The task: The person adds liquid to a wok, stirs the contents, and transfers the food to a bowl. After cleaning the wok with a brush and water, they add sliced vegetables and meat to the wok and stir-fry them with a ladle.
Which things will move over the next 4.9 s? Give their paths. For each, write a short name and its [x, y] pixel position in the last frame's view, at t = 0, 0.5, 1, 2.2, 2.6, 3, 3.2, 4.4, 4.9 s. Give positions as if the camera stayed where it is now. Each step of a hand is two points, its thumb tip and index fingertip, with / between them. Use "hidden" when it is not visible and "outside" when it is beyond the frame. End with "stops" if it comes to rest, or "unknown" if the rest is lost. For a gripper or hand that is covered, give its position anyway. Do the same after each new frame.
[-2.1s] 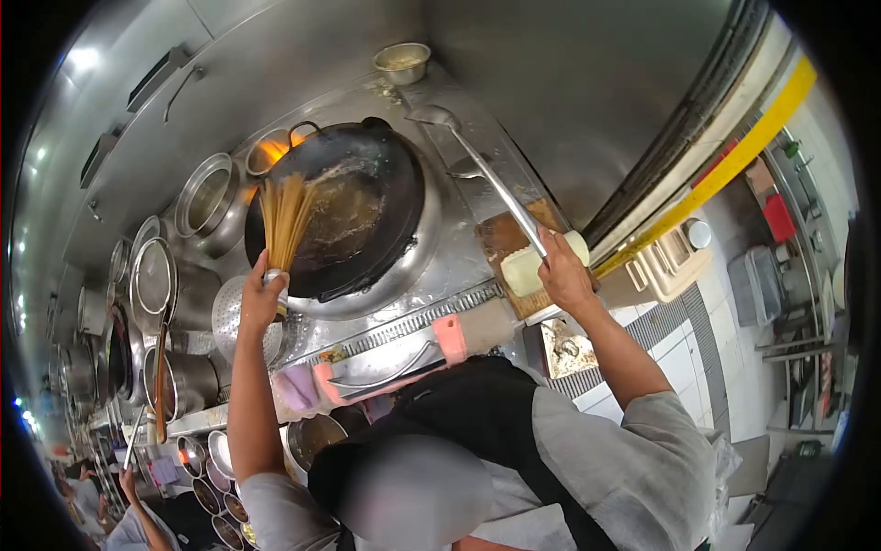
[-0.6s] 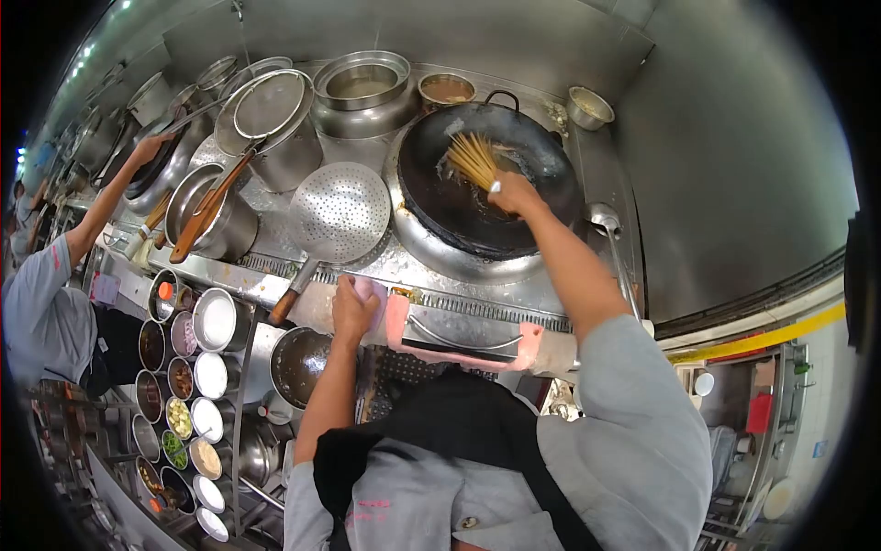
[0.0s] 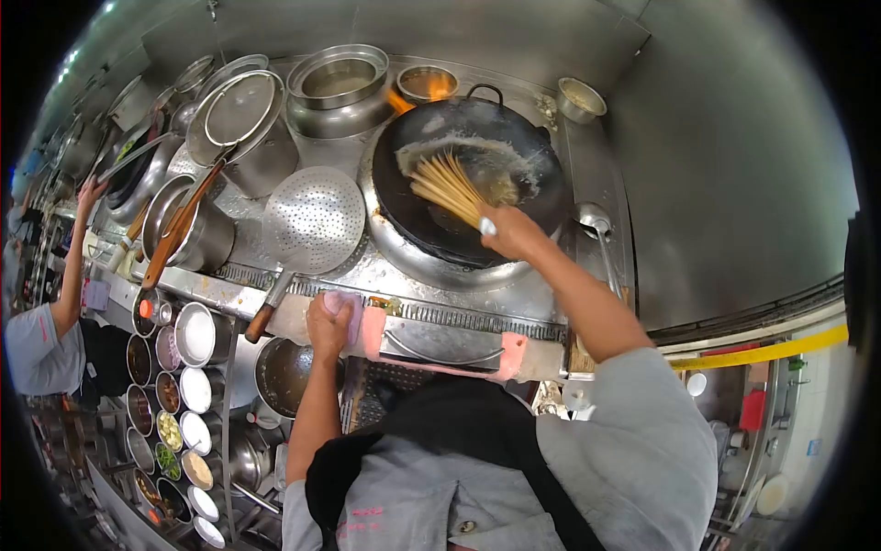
bamboo wok brush: [458, 197] [448, 185] [450, 174] [464, 179] [448, 175] [478, 147] [447, 175] [456, 194] [455, 158]
right hand: [486, 238]/[483, 207] [473, 224]/[472, 198] [474, 212]/[475, 190] [483, 219]/[486, 189] [474, 214]/[471, 182] [496, 185]/[497, 158] [473, 218]/[469, 184] [486, 235]/[478, 197] [467, 197]/[468, 170]

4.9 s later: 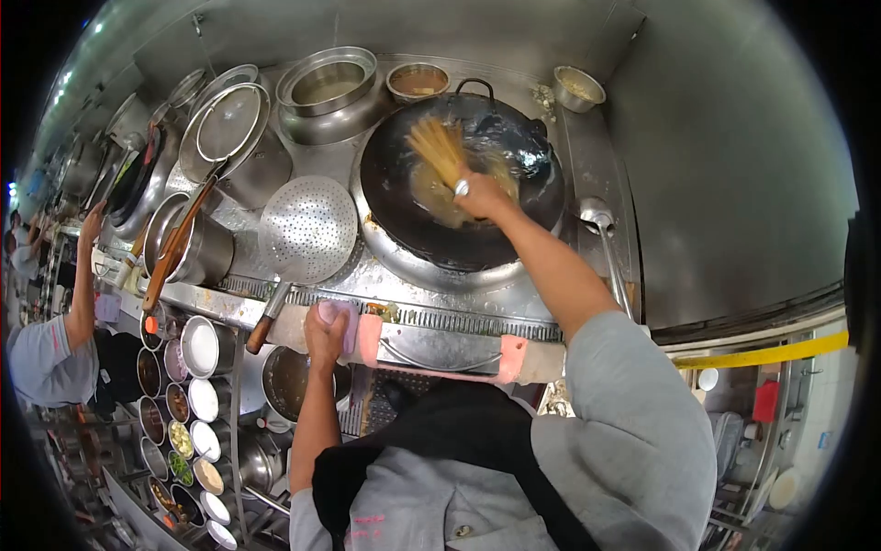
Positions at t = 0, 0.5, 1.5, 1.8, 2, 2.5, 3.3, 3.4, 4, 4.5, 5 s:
bamboo wok brush: [445, 158] [493, 146] [473, 166] [473, 147] [441, 195] [450, 149] [430, 198] [452, 226] [584, 302] [536, 334] [550, 340]
large black wok: [461, 180] [461, 180] [461, 180] [461, 180] [461, 180] [466, 179] [469, 181] [466, 183] [461, 180] [508, 173] [471, 188]
purple cloth: [340, 321] [314, 333] [357, 348] [363, 343] [423, 301] [448, 277] [449, 278] [444, 284] [403, 270] [451, 271] [403, 286]
left hand: [344, 315]/[329, 308] [299, 315]/[315, 307] [343, 343]/[347, 334] [350, 334]/[356, 328] [406, 274]/[416, 274] [446, 256]/[449, 259] [447, 259]/[445, 259] [442, 268]/[441, 265] [407, 256]/[401, 248] [465, 279]/[436, 244] [406, 277]/[393, 255]
right hand: [459, 198]/[459, 171] [501, 182]/[504, 159] [497, 198]/[490, 170] [484, 185]/[483, 160] [479, 237]/[465, 197] [466, 186]/[462, 164] [464, 243]/[451, 204] [493, 268]/[470, 223] [578, 339]/[590, 304] [558, 341]/[541, 342] [556, 367]/[549, 349]

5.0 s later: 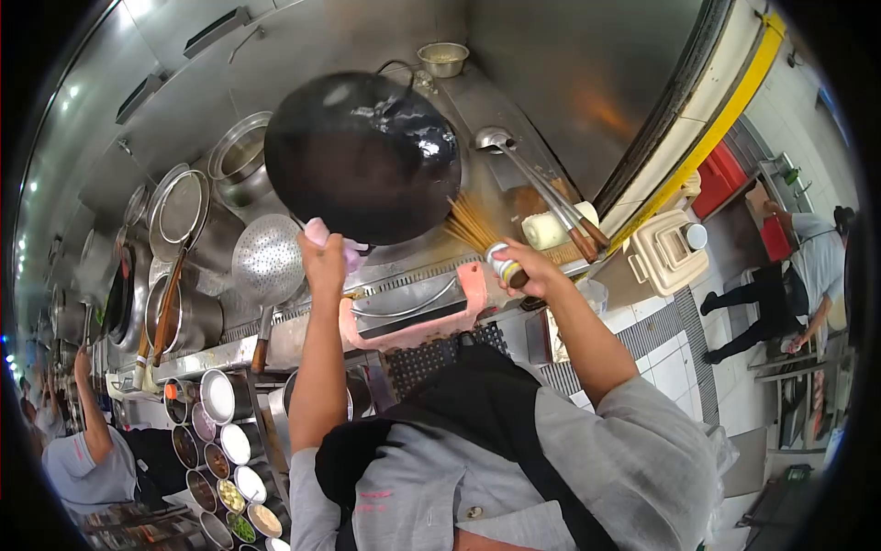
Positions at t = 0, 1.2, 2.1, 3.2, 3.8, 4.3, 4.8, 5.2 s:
bamboo wok brush: [482, 238] [486, 232] [486, 232] [486, 232] [486, 232] [488, 210] [384, 163] [381, 154]
long steel ladle with wooden handle: [541, 189] [414, 105] hidden [423, 111] [542, 173] [526, 165] stops
purple cloth: [339, 247] [359, 248] [376, 457] [308, 332] [310, 330] [310, 330] [312, 330] [298, 337]
left hand: [335, 236]/[323, 228] [352, 233]/[349, 231] [358, 452]/[356, 452] [307, 325]/[293, 317] [304, 323]/[292, 316] [305, 321]/[292, 317] [305, 320]/[292, 317] [296, 338]/[286, 326]
right hand: [496, 254]/[489, 249] [414, 143]/[412, 139] [263, 135]/[261, 138] [425, 140]/[422, 132] [539, 213]/[538, 183] [497, 243]/[507, 210] [410, 178]/[407, 164] [408, 174]/[404, 154]

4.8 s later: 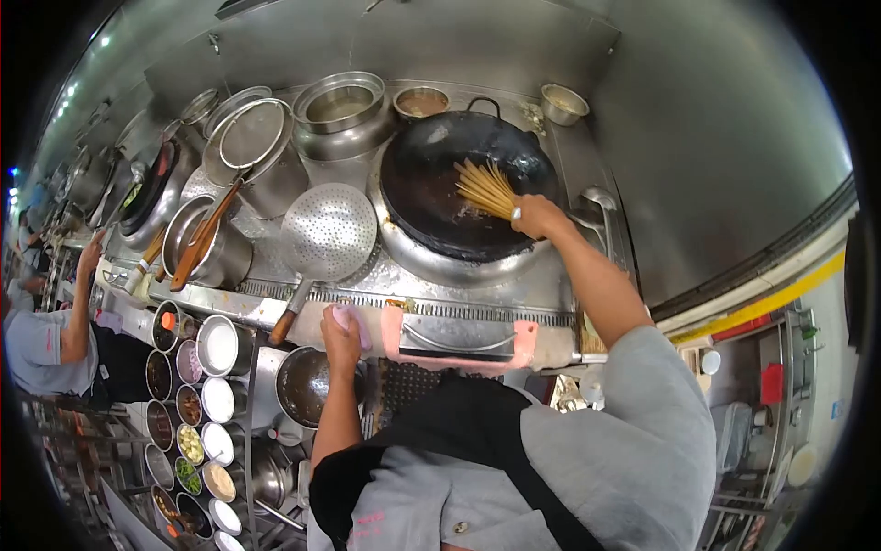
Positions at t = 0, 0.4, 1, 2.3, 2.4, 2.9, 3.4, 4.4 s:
bamboo wok brush: [496, 196] [491, 182] [509, 166] [539, 304] [541, 305] [597, 263] [505, 193] [490, 210]
large black wok: [471, 185] [471, 185] [469, 184] [499, 165] [508, 172] [468, 194] stops
purple cloth: [352, 325] [340, 331] [453, 261] [465, 263] [474, 279] [431, 290] [463, 269] [375, 301]
left hand: [350, 314]/[336, 303] [339, 332]/[330, 314] [452, 238]/[451, 241] [479, 274]/[450, 239] [488, 294]/[460, 256] [435, 278]/[426, 267] [455, 249]/[455, 253] [365, 277]/[366, 277]
right hand: [515, 223]/[516, 206] [510, 214]/[511, 192] [525, 194]/[526, 177] [557, 318]/[547, 316] [558, 321]/[548, 319] [615, 295]/[609, 274] [567, 242]/[552, 194] [536, 221]/[519, 192]

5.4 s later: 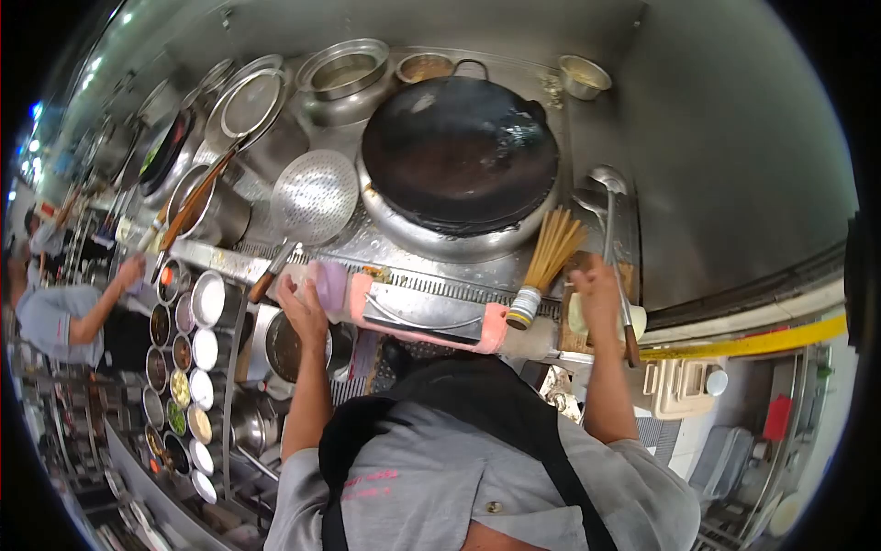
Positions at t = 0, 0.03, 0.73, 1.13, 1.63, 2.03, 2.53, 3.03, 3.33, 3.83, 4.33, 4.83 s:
long steel ladle with wooden handle: [613, 255] [610, 242] [488, 123] [215, 146] [188, 185] [177, 187] [191, 174] [247, 108] [433, 99] [525, 183] [509, 209] [509, 209]
left hand: [312, 283]/[293, 277] [310, 290]/[292, 284] [362, 393]/[359, 389] [336, 405]/[337, 404] [355, 440]/[357, 442] [347, 429]/[349, 429] [347, 427]/[347, 426] [335, 415]/[336, 416] [353, 405]/[352, 408] [369, 403]/[368, 402] [388, 437]/[387, 437] [362, 465]/[356, 463]
right hand: [574, 281]/[590, 259] [586, 276]/[604, 252] [491, 159]/[495, 132] [239, 157]/[237, 141] [202, 176]/[198, 174] [187, 178]/[188, 180] [194, 163]/[194, 163] [264, 102]/[260, 101] [460, 123]/[454, 105] [545, 222]/[545, 189] [467, 289]/[455, 265] [480, 317]/[482, 304]

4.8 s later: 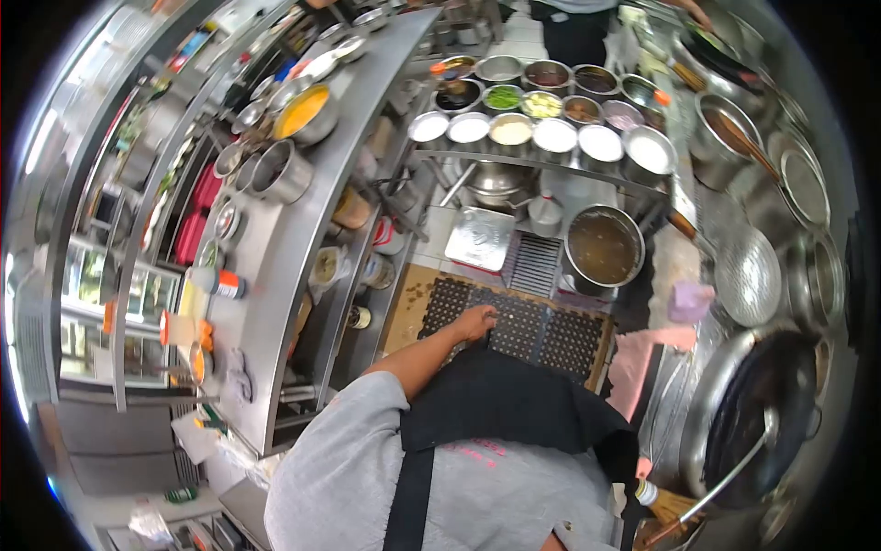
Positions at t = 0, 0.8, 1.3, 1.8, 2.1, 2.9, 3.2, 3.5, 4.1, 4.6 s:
long steel ladle with wooden handle: [730, 475] [730, 475] [730, 475] [730, 475] [730, 475] [730, 475] [726, 485] [709, 483] [713, 483] [721, 487]
small steel bowl: [229, 220] [229, 220] [226, 222] [256, 243] [241, 237] [527, 198] [687, 279] [776, 345] [786, 421] [792, 391]
carrot strips and sliced meat: [229, 222] [229, 222] [227, 224] [257, 243] [242, 238] [531, 202] [690, 288] [780, 342] [762, 433] [762, 433]
small white plate: [235, 231] [235, 231] [235, 220] [263, 247] [257, 238] hidden hidden hidden hidden hidden
left hand: [494, 323]/[493, 313] [251, 245]/[239, 240] [235, 227]/[233, 227] [245, 260]/[243, 261] [230, 247]/[223, 248] [498, 211]/[516, 193] [658, 276]/[673, 270] [763, 328]/[781, 319] [773, 408]/[794, 411] [785, 374]/[801, 370]
right hand: [634, 447]/[643, 447] [538, 371]/[546, 370] [552, 382]/[559, 380] [535, 355]/[542, 353] [525, 346]/[529, 347] [679, 474]/[696, 473] [687, 507]/[706, 514] [668, 493]/[676, 494] [672, 480]/[676, 482] [673, 482]/[682, 486]

